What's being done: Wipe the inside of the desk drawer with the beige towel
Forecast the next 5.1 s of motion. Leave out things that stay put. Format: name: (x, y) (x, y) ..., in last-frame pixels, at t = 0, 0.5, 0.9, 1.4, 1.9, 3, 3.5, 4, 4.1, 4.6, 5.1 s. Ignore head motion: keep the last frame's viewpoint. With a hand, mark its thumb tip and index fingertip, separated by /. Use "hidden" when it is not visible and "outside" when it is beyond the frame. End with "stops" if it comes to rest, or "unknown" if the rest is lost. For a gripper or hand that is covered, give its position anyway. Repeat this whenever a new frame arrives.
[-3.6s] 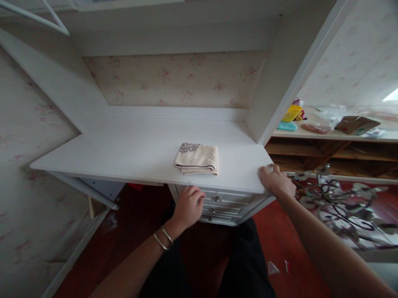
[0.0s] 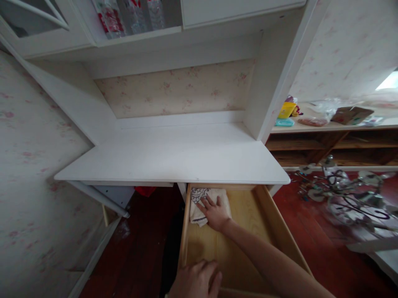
beige patterned towel: (210, 205) (240, 203) (246, 230) (247, 257) (210, 248) (233, 202) (243, 221) (255, 264) (249, 263) (208, 238) (207, 202)
left hand: (213, 274)/(218, 269) (214, 272)/(218, 265) (215, 272)/(219, 265) (213, 271)/(218, 268) (207, 270)/(211, 277) (208, 270)/(210, 281) (205, 275)/(208, 288) (206, 276)/(210, 287) (206, 275)/(210, 285) (206, 271)/(209, 282) (204, 273)/(208, 280)
right hand: (206, 220)/(196, 204) (247, 211)/(236, 199) (258, 239)/(250, 236) (252, 275)/(244, 266) (202, 269)/(195, 252) (237, 215)/(221, 199) (251, 228)/(246, 231) (271, 279)/(260, 276) (261, 277)/(248, 276) (203, 254)/(199, 242) (199, 212)/(194, 197)

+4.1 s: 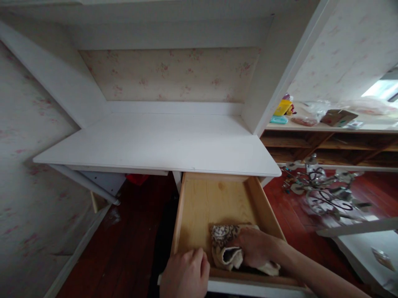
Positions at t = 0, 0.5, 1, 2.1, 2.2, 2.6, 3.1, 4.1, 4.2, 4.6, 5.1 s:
beige patterned towel: (238, 246) (200, 224) (201, 191) (242, 243) (240, 242) (204, 236) (201, 198) (241, 234) (234, 234) (207, 233) (205, 218)
right hand: (249, 258)/(236, 257) (196, 238)/(191, 228) (193, 201)/(188, 186) (256, 256)/(250, 254) (253, 257)/(246, 255) (203, 262)/(201, 251) (197, 210)/(190, 198) (252, 248)/(239, 244) unknown

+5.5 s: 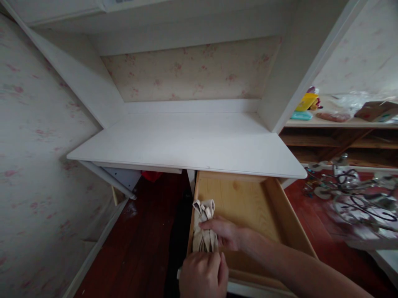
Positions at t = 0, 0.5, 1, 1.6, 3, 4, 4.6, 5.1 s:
beige patterned towel: (205, 227) (206, 194) (202, 200) (213, 189) (242, 249) (200, 184) (198, 192) (215, 256)
wooden desk drawer with white front: (243, 229) (241, 229) (242, 230) (244, 229) (244, 232) (241, 230) (242, 229) (252, 232)
left hand: (217, 255)/(218, 268) (216, 254)/(217, 268) (218, 253)/(218, 268) (217, 251)/(218, 263) (220, 257)/(220, 273) (219, 257)/(219, 271) (211, 283)/outside (202, 283)/(206, 292)
right hand: (200, 228)/(198, 227) (204, 191)/(202, 191) (210, 205)/(203, 208) (215, 192)/(215, 195) (247, 265)/(237, 263) (202, 187)/(199, 180) (198, 209)/(190, 202) (235, 279)/(218, 272)

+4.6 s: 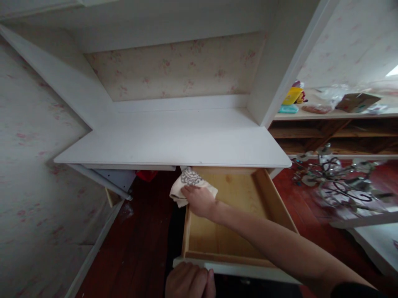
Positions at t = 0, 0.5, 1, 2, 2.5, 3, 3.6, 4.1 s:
beige patterned towel: (192, 186) (209, 243) (294, 240) (260, 182) (278, 216) (298, 245) (201, 219) (266, 222)
wooden desk drawer with white front: (233, 217) (239, 217) (237, 218) (238, 218) (236, 212) (234, 206) (234, 201) (233, 198)
left hand: (205, 267)/(207, 281) (196, 268)/(200, 274) (221, 257)/(222, 269) (210, 259)/(214, 262) unknown
right hand: (192, 203)/(185, 196) (227, 262)/(212, 258) (324, 246)/(303, 248) (259, 188)/(252, 185) (303, 226)/(273, 214) (314, 255)/(285, 233) (192, 231)/(184, 220) (273, 234)/(250, 217)

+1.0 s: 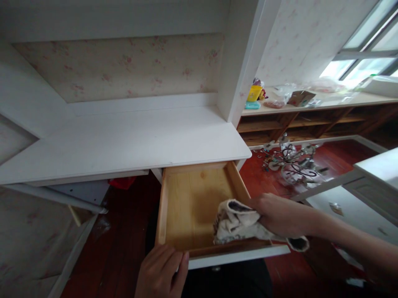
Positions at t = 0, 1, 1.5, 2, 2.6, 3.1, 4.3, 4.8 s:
beige patterned towel: (246, 222) (227, 174) (239, 202) (252, 225) (167, 221) (227, 210) (227, 187) (220, 178)
wooden desk drawer with white front: (205, 211) (207, 211) (206, 205) (205, 201) (205, 196) (204, 192) (199, 172) (199, 172)
left hand: (182, 253)/(183, 265) (174, 258)/(179, 260) unknown
right hand: (265, 222)/(252, 227) (226, 180)/(221, 178) (257, 208)/(236, 202) (263, 231)/(243, 217) (157, 234)/(148, 225) (233, 220)/(214, 209) (225, 186)/(227, 181) (215, 173)/(218, 168)

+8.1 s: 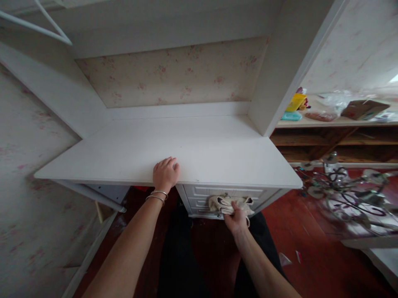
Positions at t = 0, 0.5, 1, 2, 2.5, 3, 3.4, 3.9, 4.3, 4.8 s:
beige patterned towel: (229, 201) (268, 201) (211, 201) (263, 203) (219, 200) (223, 206) (264, 201) (228, 162) (198, 160) (199, 159)

